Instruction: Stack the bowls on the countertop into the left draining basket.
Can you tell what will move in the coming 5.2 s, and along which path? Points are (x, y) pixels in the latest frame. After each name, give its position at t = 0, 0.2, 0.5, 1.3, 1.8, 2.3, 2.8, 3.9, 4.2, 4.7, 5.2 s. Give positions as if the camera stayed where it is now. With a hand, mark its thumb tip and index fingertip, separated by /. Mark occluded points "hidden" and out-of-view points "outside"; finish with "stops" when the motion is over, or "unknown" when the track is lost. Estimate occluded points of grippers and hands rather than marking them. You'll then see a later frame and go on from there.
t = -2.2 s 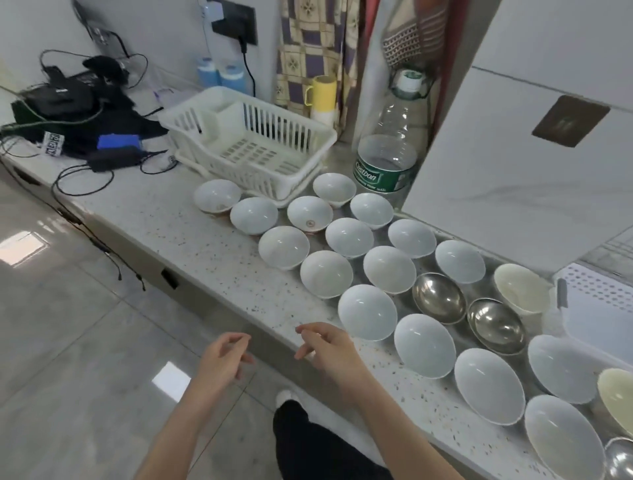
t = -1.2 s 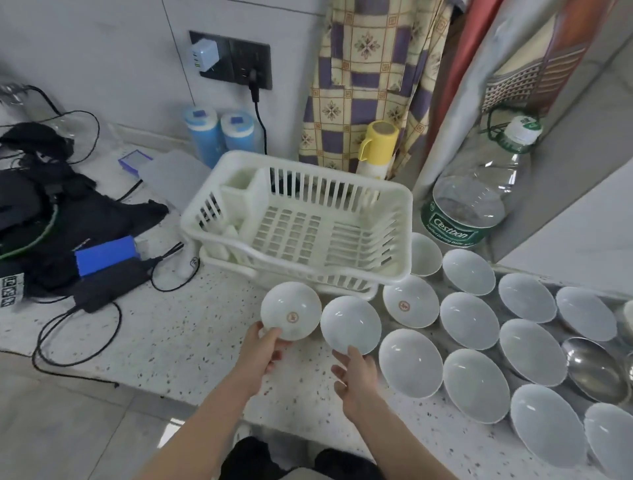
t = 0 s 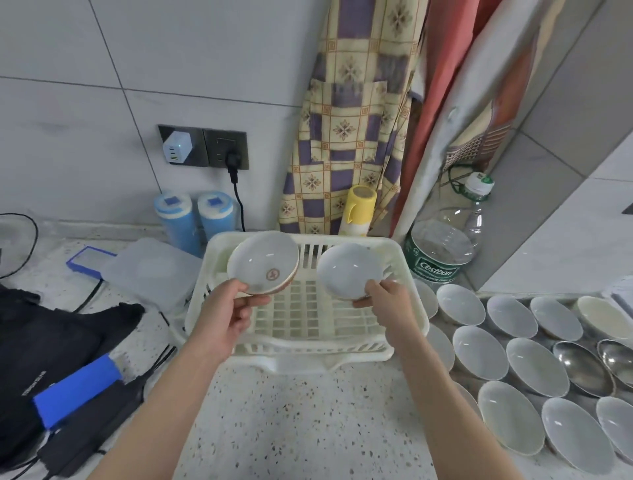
white bowl with red emblem: (263, 263) (250, 253) (248, 246) (260, 255) (284, 266) (279, 275) stops
white ceramic bowl: (350, 271) (319, 279) (287, 282) (281, 282) (281, 299) stops
white ceramic bowl: (467, 401) (467, 401) (467, 401) (467, 401) (467, 401) (467, 401) (467, 401) (467, 401) (467, 401) (456, 417) (450, 388)
left hand: (246, 288)/(254, 282) (235, 276)/(240, 272) (235, 268)/(241, 265) (242, 273)/(250, 270) (266, 273)/(266, 272) (263, 279)/(259, 263) (265, 280)/(254, 263) (404, 423)/(404, 428) (438, 429)/(423, 427) (433, 441)/(431, 428) (414, 407)/(424, 399)
right hand: (369, 288)/(360, 290) (339, 290)/(333, 293) (311, 293)/(303, 290) (299, 293)/(291, 293) (308, 276)/(300, 269) (304, 282)/(297, 275) (300, 278)/(300, 273) (459, 397)/(449, 387) (489, 441)/(480, 467) (519, 448)/(515, 446) (526, 444)/(518, 442)

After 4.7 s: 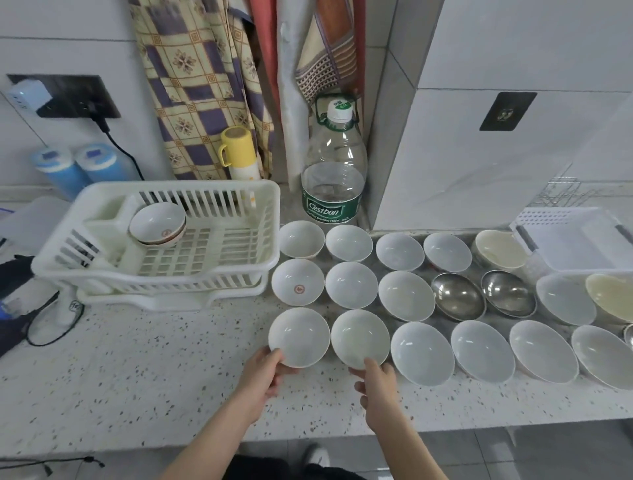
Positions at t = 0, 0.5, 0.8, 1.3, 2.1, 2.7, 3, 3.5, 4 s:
white ceramic bowl: (299, 337) (276, 307) (191, 262) (116, 212) (112, 193) (118, 197) (125, 201) (148, 209) (157, 214)
white ceramic bowl: (360, 339) (351, 329) (318, 279) (185, 196) (155, 215) (162, 221) (163, 222) (142, 230) hidden
left hand: (280, 360)/(285, 350) (237, 325)/(251, 319) (146, 282)/(152, 280) (66, 226)/(83, 225) (74, 205)/(89, 206) (85, 207)/(100, 207) (94, 212)/(105, 212) (114, 215)/(127, 216) (128, 217)/(132, 200)
right hand: (365, 365)/(365, 364) (355, 357)/(351, 357) (323, 315)/(324, 327) (200, 221)/(195, 221) (173, 215)/(173, 213) (178, 222)/(176, 219) (178, 223)/(178, 219) (166, 199)/(163, 211) (175, 217)/(173, 218)

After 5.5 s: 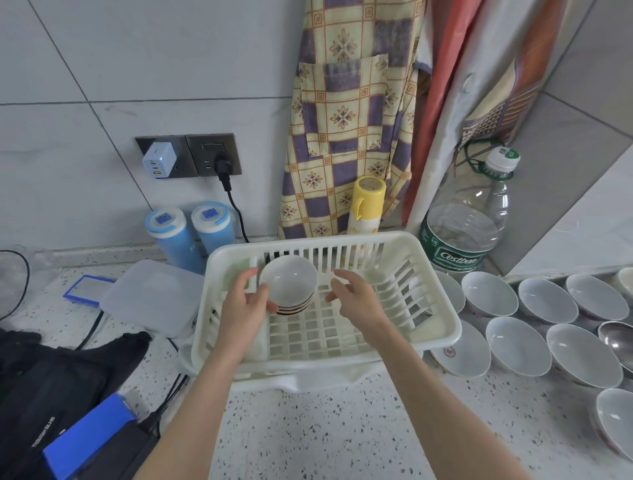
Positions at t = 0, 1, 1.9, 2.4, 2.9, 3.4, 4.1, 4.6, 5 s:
white bowl with red emblem: (462, 349) (464, 347) (513, 389) (365, 294) (297, 265) (292, 261) (301, 265) (349, 266) (346, 272)
white ceramic bowl: (518, 346) (543, 346) (609, 323) (483, 266) (377, 276) (362, 273) (388, 273) stops
left hand: (264, 281)/(258, 265) (456, 364)/(447, 365) (472, 402)/(478, 392) (339, 317)/(346, 309) (286, 290)/(292, 287) (283, 283)/(287, 279) (289, 286)/(296, 285) (328, 275)/(330, 275) (336, 288)/(328, 267)
right hand: (334, 279)/(334, 268) (533, 365)/(522, 370) (559, 348)/(558, 349) (455, 286)/(444, 287) (379, 297)/(371, 293) (368, 300)/(360, 296) (375, 278)/(374, 281) (376, 268)/(368, 269) (375, 278)/(366, 277)

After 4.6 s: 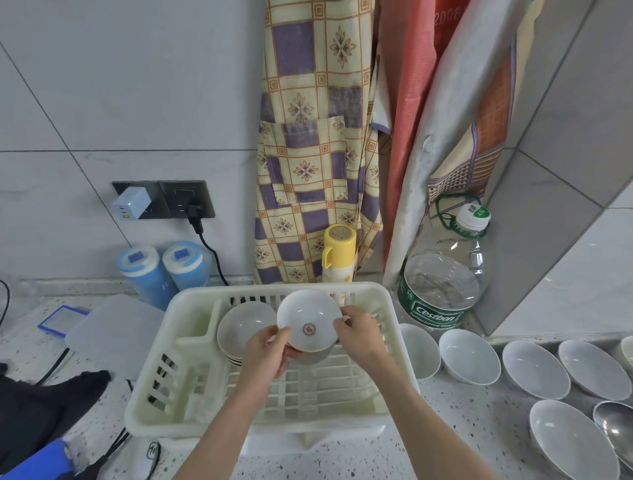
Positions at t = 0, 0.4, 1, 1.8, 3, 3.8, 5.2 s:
white bowl with red emblem: (310, 320) (309, 325) (307, 335) (308, 336) (308, 343) stops
white ceramic bowl: (419, 351) (419, 351) (419, 351) (419, 351) (419, 351) (415, 356) (267, 363)
white ceramic bowl: (470, 357) (470, 357) (470, 357) (470, 357) (470, 357) (482, 360) (374, 328)
left hand: (286, 328)/(290, 327) (295, 342)/(291, 318) (293, 349)/(270, 317) (292, 353)/(279, 331) (440, 397)/(438, 395) (420, 385)/(413, 374) (240, 393)/(251, 384)
right hand: (339, 324)/(331, 324) (340, 333)/(332, 330) (340, 338)/(336, 336) (344, 340)/(345, 323) (487, 396)/(483, 399) (488, 392)/(478, 386) (387, 359)/(378, 355)

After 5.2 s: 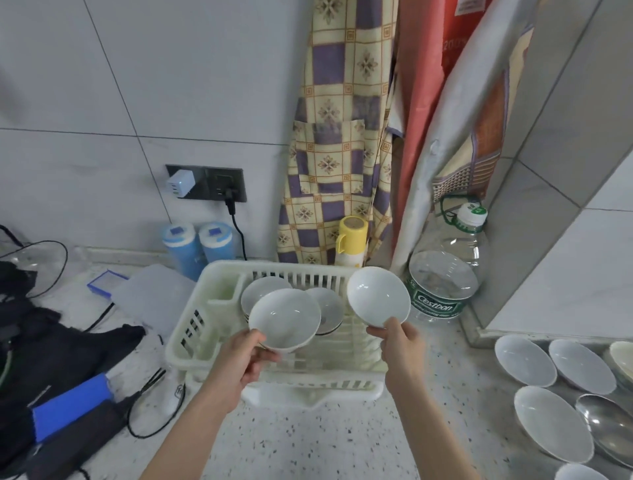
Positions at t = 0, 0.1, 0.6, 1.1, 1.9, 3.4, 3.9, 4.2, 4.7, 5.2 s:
white ceramic bowl: (285, 319) (273, 309) (254, 293) (259, 296) (292, 295) (319, 301) stops
white ceramic bowl: (378, 297) (360, 294) (320, 298) (320, 305) (328, 310) (315, 328) hidden hidden hidden hidden
left hand: (261, 340)/(270, 337) (253, 332)/(263, 329) (239, 314)/(249, 311) (244, 315)/(254, 311) (276, 313)/(282, 310) (307, 314)/(305, 323) (310, 314)/(308, 319) (309, 311)/(309, 316) (308, 314)/(307, 325) (310, 312)/(307, 324)
right hand: (387, 326)/(379, 323) (374, 318)/(366, 316) (337, 311)/(333, 313) (339, 316)/(334, 320) (339, 316)/(342, 311) (345, 309)/(345, 299) (344, 311)/(345, 300) (343, 306)/(347, 297) (345, 305)/(337, 316) (344, 304)/(337, 314)

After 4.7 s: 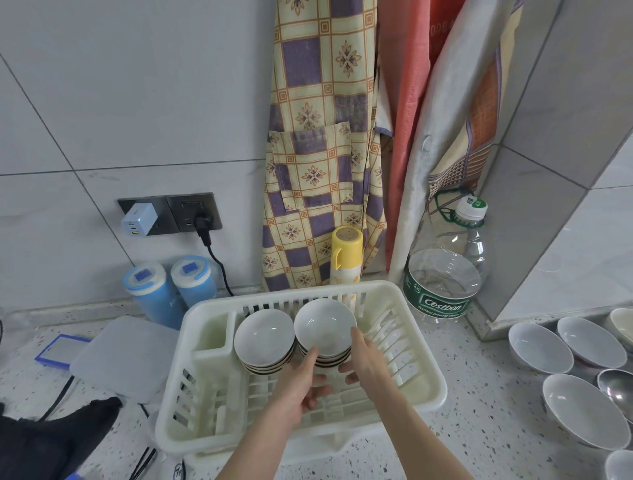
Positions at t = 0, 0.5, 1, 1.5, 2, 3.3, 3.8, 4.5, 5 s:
white ceramic bowl: (620, 466) (620, 466) (620, 466) (620, 466) outside (461, 414) (287, 360) (235, 339) (244, 341)
white bowl with floral pattern: (586, 411) (586, 411) (586, 411) (586, 411) (586, 411) (571, 404) (418, 345) (300, 391) (298, 395)
left hand: (316, 346)/(316, 358) (318, 344)/(316, 356) (314, 377)/(321, 378) (514, 471)/(513, 474) outside (484, 469)/(495, 461) (275, 422)/(288, 430) (211, 390)/(214, 377) (216, 388)/(220, 372)
right hand: (355, 328)/(347, 341) (353, 327)/(346, 338) (391, 336)/(382, 345) (550, 386)/(535, 387) outside (612, 450)/(593, 441) (458, 378)/(447, 380) (337, 382)/(330, 381) (335, 390)/(331, 391)

